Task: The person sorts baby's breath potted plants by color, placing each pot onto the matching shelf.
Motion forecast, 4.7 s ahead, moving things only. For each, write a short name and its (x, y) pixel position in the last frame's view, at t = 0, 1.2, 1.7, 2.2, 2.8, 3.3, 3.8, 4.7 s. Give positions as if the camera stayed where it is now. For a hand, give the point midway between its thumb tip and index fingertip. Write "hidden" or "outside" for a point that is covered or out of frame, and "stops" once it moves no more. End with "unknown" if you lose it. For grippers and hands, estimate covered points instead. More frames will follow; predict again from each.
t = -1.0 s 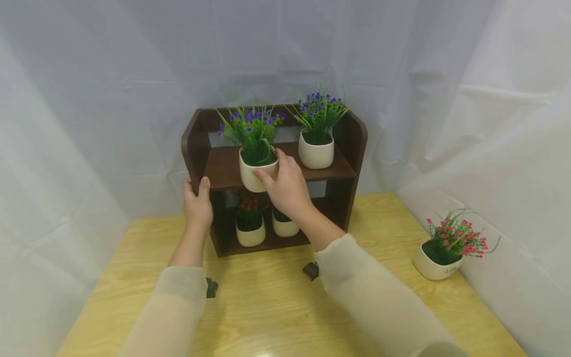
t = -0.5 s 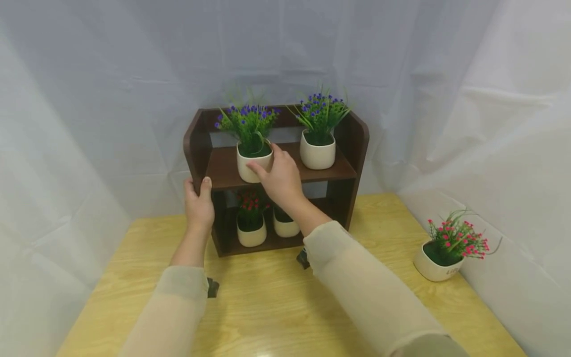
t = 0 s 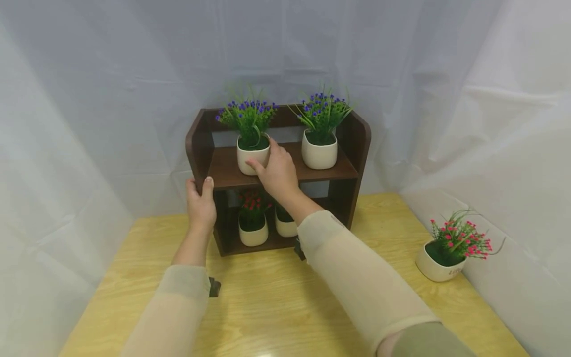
red baby's breath in white pot: (446, 253) (446, 253) (446, 253) (446, 253) (446, 253) (449, 252) (448, 251) (412, 237)
right hand: (253, 149) (265, 155) (314, 173) (383, 191) (454, 234) (440, 250) (434, 253) (393, 236)

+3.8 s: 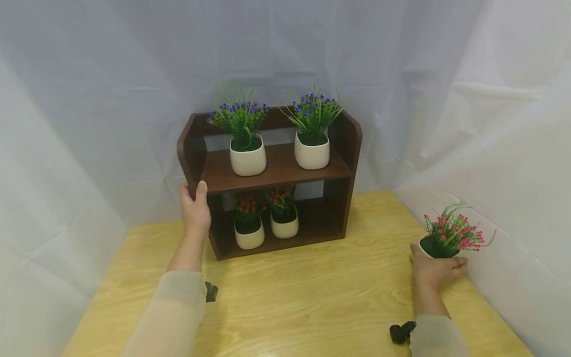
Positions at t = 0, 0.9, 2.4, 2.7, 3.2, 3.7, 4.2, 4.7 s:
red baby's breath in white pot: (442, 246) (407, 233) (323, 232) (320, 227) (320, 221) (318, 215) (316, 211) (317, 210)
right hand: (429, 248) (388, 233) (312, 233) (307, 229) (311, 222) (312, 216) (311, 215) (310, 211)

